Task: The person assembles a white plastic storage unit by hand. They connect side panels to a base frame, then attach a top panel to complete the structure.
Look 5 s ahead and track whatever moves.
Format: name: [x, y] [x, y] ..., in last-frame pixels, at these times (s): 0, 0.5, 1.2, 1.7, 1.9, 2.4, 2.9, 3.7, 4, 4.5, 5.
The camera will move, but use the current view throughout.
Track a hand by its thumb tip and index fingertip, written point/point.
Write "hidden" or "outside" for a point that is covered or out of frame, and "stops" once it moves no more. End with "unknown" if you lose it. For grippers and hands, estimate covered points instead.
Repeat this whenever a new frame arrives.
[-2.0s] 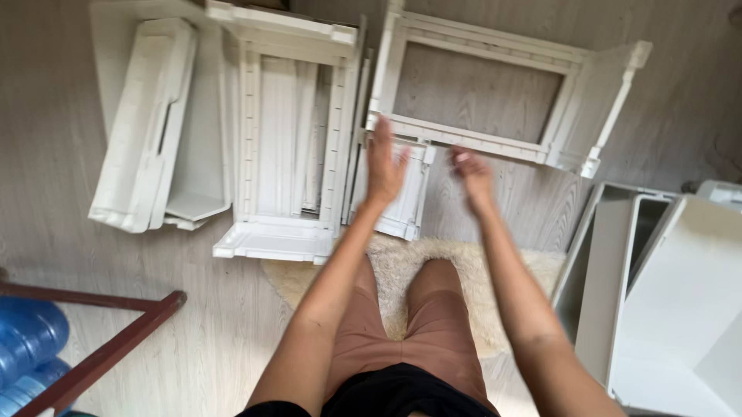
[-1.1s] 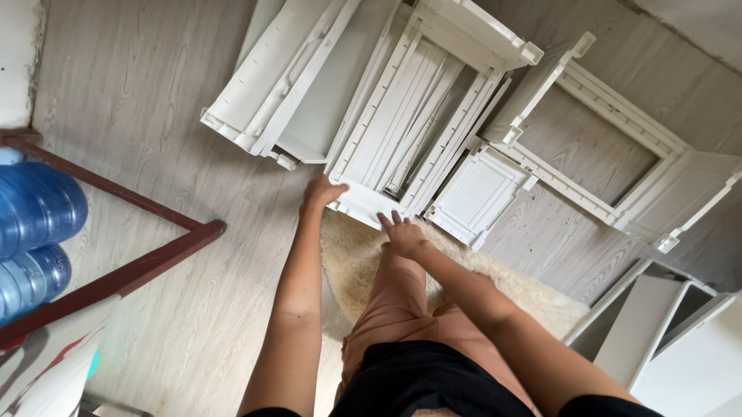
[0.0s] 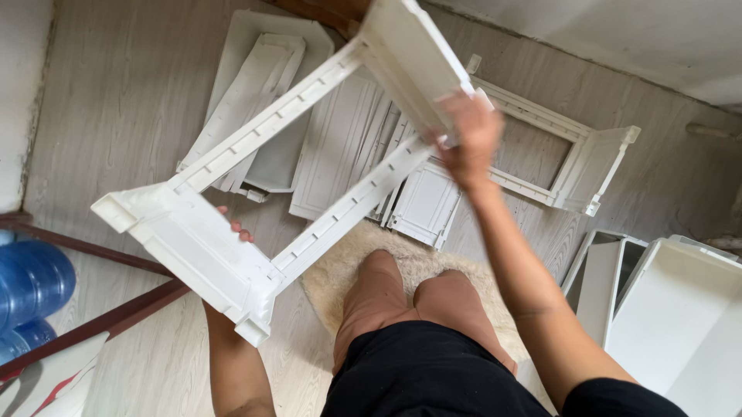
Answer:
white plastic frame with side panels: [299, 180] [520, 142] [576, 100] [572, 102] [571, 101] [551, 107] [589, 184] [443, 202] [440, 203] [424, 202] [389, 205]
long white plastic panel: [334, 145] [334, 145] [334, 145] [334, 145] [334, 145] [334, 145] [334, 145] [334, 145] [334, 145] [355, 113] [343, 75]
left hand: [187, 241]/[221, 216] [409, 69]/[414, 96] [461, 93]/[463, 51] [459, 101]/[457, 64] [459, 92]/[459, 55] [495, 25]/outside [712, 55]/outside [358, 222]/[340, 208] [377, 159]/[363, 142] [373, 122]/[370, 116] [330, 121]/[328, 117]
right hand: [424, 123]/[440, 104] [635, 207]/[641, 199] [664, 177]/[674, 171] [666, 171]/[675, 166] [671, 166]/[680, 162] [649, 216]/[713, 207] [739, 111]/[729, 94] [531, 205]/[538, 201] [526, 233]/[534, 233] [509, 246]/[521, 233] [530, 175]/[539, 176]

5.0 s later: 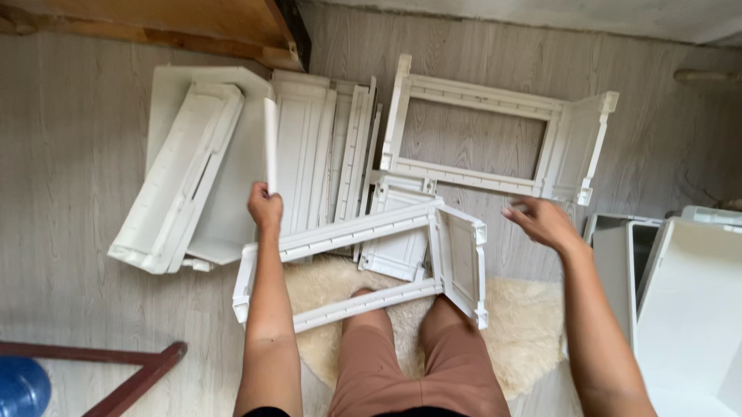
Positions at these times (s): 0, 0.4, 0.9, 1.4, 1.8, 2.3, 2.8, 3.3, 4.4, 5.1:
white plastic frame with side panels: [362, 266] [332, 274] [313, 255] stops
white plastic frame with side panels: [485, 137] [485, 137] [485, 137] [485, 137] [485, 137] [503, 148] [496, 156] [498, 157] [501, 154] [511, 145]
long white plastic panel: [270, 148] [265, 131] [354, 148] [535, 32] [616, 37] [573, 52] [556, 82] [546, 95] [541, 99] [545, 92]
left hand: [275, 192]/[271, 189] [262, 177]/[254, 174] [352, 201]/[356, 205] [561, 126]/[546, 119] [411, 95]/[424, 70] [393, 139]/[406, 100] [389, 152]/[401, 114] [391, 153]/[404, 115] [403, 132]/[410, 92] [424, 124]/[418, 77]
right hand: [504, 213]/[516, 206] [435, 236]/[431, 238] [433, 161]/[424, 158] [656, 87]/[696, 26] [681, 50]/[670, 32] [634, 64]/[628, 46] [611, 93]/[604, 82] [601, 111]/[592, 98] [594, 120]/[577, 104] [587, 124]/[585, 102]

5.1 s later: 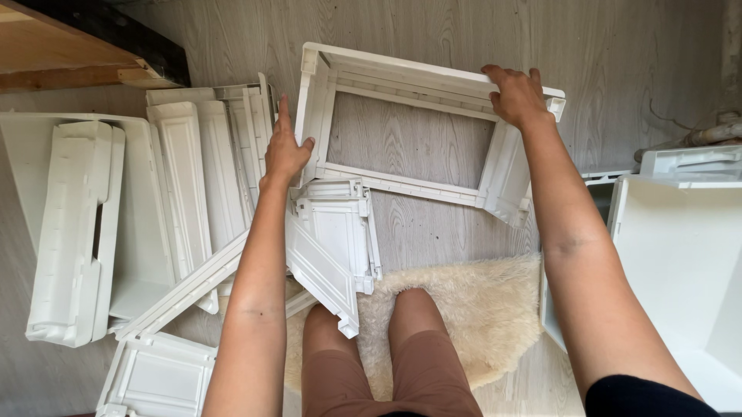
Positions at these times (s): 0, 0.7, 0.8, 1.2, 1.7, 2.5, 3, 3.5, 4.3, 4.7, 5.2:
white plastic frame with side panels: [226, 308] [226, 308] [226, 308] [226, 308] [226, 308] [240, 324] [401, 263] [508, 165] [493, 134] [515, 136] [491, 106]
white plastic frame with side panels: [417, 139] [418, 110] [414, 108] [411, 111] [409, 112] [434, 122] [435, 121] [437, 134] [438, 121] [448, 123] [455, 133]
long white plastic panel: [429, 76] [420, 36] [415, 32] [412, 36] [409, 36] [416, 64] [423, 63] [439, 62] [432, 47] [434, 47] [467, 39]
left hand: [311, 143]/[283, 94] [294, 70]/[290, 28] [293, 68]/[286, 26] [290, 77]/[290, 29] [293, 80]/[293, 31] [300, 101]/[309, 77] [303, 100]/[318, 51] [331, 95]/[318, 58] [315, 98]/[295, 48] [320, 94]/[290, 37] [335, 86]/[307, 35]
right hand: [494, 96]/[485, 71] [551, 74]/[549, 19] [547, 59]/[544, 2] [532, 57]/[542, 2] [527, 52]/[536, 10] [323, 299]/[307, 251] [527, 252]/[520, 230] [728, 140]/[741, 109] [410, 128]/[368, 108] [400, 112]/[377, 96] [386, 79]/[375, 48]

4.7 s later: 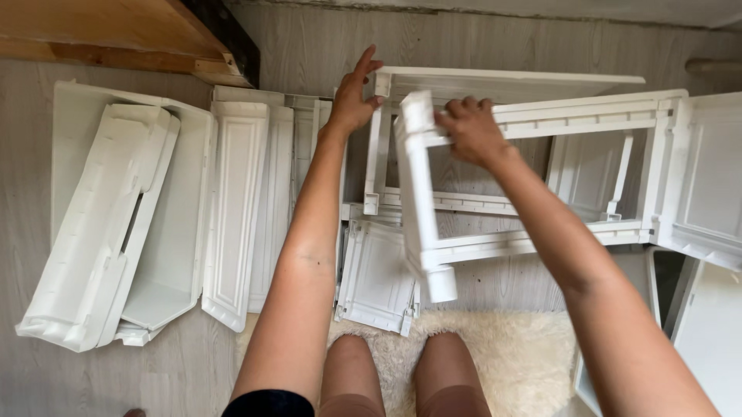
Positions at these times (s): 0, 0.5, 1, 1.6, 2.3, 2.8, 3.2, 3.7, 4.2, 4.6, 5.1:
white plastic frame with side panels: [551, 180] [534, 148] [538, 150] [518, 144] [519, 149] [522, 152] [526, 155] [537, 151] [531, 147] [530, 150] [534, 155]
white plastic frame with side panels: [487, 156] [485, 167] [492, 167] [488, 167] [475, 157] [490, 161] [503, 169] [510, 171] [508, 165] [511, 170] [522, 176]
long white plastic panel: [504, 83] [543, 83] [557, 80] [546, 83] [520, 78] [518, 79] [556, 80] [563, 77] [563, 81] [568, 85] [568, 90]
left hand: [384, 102]/[374, 43] [398, 98]/[388, 46] [396, 98]/[392, 52] [403, 100]/[399, 51] [386, 104]/[384, 60] [392, 99]/[387, 59] [417, 100]/[416, 62] [420, 95]/[399, 49] [422, 97]/[405, 43] [414, 94]/[412, 50] [425, 70]/[435, 57]
right hand: [452, 135]/[434, 116] [446, 102]/[442, 73] [451, 87]/[460, 65] [429, 98]/[431, 66] [427, 103]/[423, 86] [422, 163]/[418, 120] [429, 229]/[396, 213] [479, 107]/[474, 101] [447, 53]/[437, 55] [445, 58]/[438, 59] [434, 61]/[430, 60]

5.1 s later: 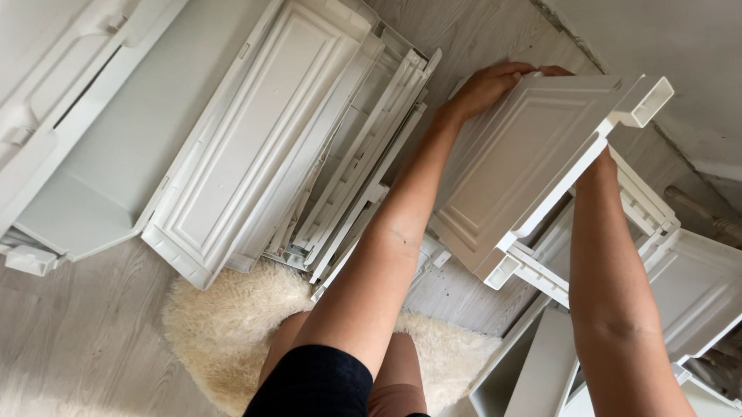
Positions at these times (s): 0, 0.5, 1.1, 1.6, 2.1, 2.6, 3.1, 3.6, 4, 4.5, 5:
white plastic frame with side panels: [574, 220] [571, 224] [549, 208] [569, 203] [554, 177] [558, 164] [565, 172] [572, 182] [567, 188] [528, 164] [520, 174]
white plastic frame with side panels: [539, 226] [534, 226] [508, 207] [530, 190] [539, 182] [545, 185] [543, 192] [551, 198] [547, 203] [517, 182] [516, 188]
long white plastic panel: [626, 171] [624, 176] [587, 150] [559, 130] [559, 130] [567, 119] [569, 109] [579, 119] [576, 125] [553, 115] [546, 140]
left hand: [518, 76]/[533, 67] [507, 82]/[524, 75] [435, 130]/[444, 98] [402, 178]/[403, 147] [481, 246]/[483, 240] [546, 289]/[573, 232] [551, 270]/[543, 249] [554, 270]/[548, 256] [552, 272]/[551, 263] [476, 259]/[493, 250] [552, 213]/[522, 192]
right hand: [555, 81]/[544, 74] [541, 90]/[532, 82] [500, 116]/[516, 82] [423, 193]/[422, 188] [517, 288]/[522, 284] [533, 260]/[554, 250] [528, 249]/[556, 245] [536, 252]/[551, 244] [541, 249]/[538, 245] [492, 268]/[489, 266] [557, 265]/[558, 251]

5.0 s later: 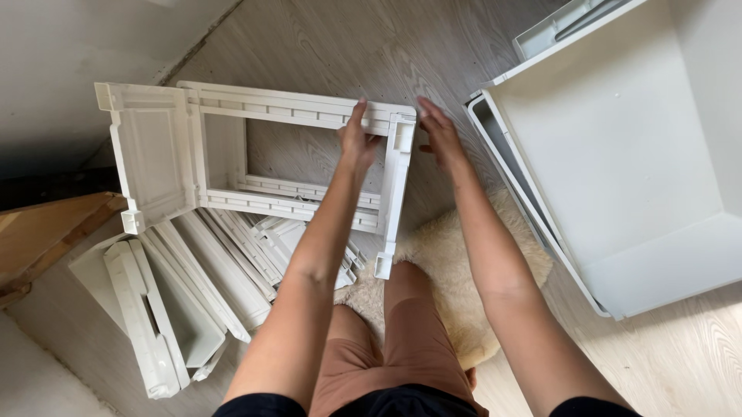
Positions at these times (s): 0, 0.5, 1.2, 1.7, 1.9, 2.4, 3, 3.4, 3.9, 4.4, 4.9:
white plastic frame with side panels: [278, 160] [260, 198] [240, 209] [291, 146] [295, 145] [293, 158] [315, 151] [286, 150] [275, 152] [254, 189] [254, 189]
white plastic frame with side panels: [301, 156] [296, 182] [276, 194] [311, 145] [311, 144] [301, 160] [310, 159] [282, 165] [282, 163] [269, 192] [269, 192]
long white plastic panel: [296, 97] [287, 128] [276, 139] [315, 88] [321, 91] [314, 106] [315, 98] [265, 127] [254, 129] [247, 156] [247, 156]
left hand: [365, 106]/[358, 113] [375, 169]/[363, 161] [358, 193]/[329, 181] [384, 143]/[375, 135] [364, 117]/[340, 89] [358, 130]/[334, 84] [198, 161]/[188, 150] [195, 194]/[138, 191] [215, 218]/[197, 207] [230, 287]/[217, 275] [309, 326]/[309, 312]
right hand: [425, 116]/[421, 102] [409, 170]/[403, 161] [386, 175]/[395, 133] [429, 112]/[420, 106] [436, 141]/[428, 115] [403, 179]/[441, 134] [465, 140]/[479, 94] [419, 55]/[411, 14] [425, 61]/[391, 6] [327, 193]/[331, 207] [307, 269]/[306, 259]

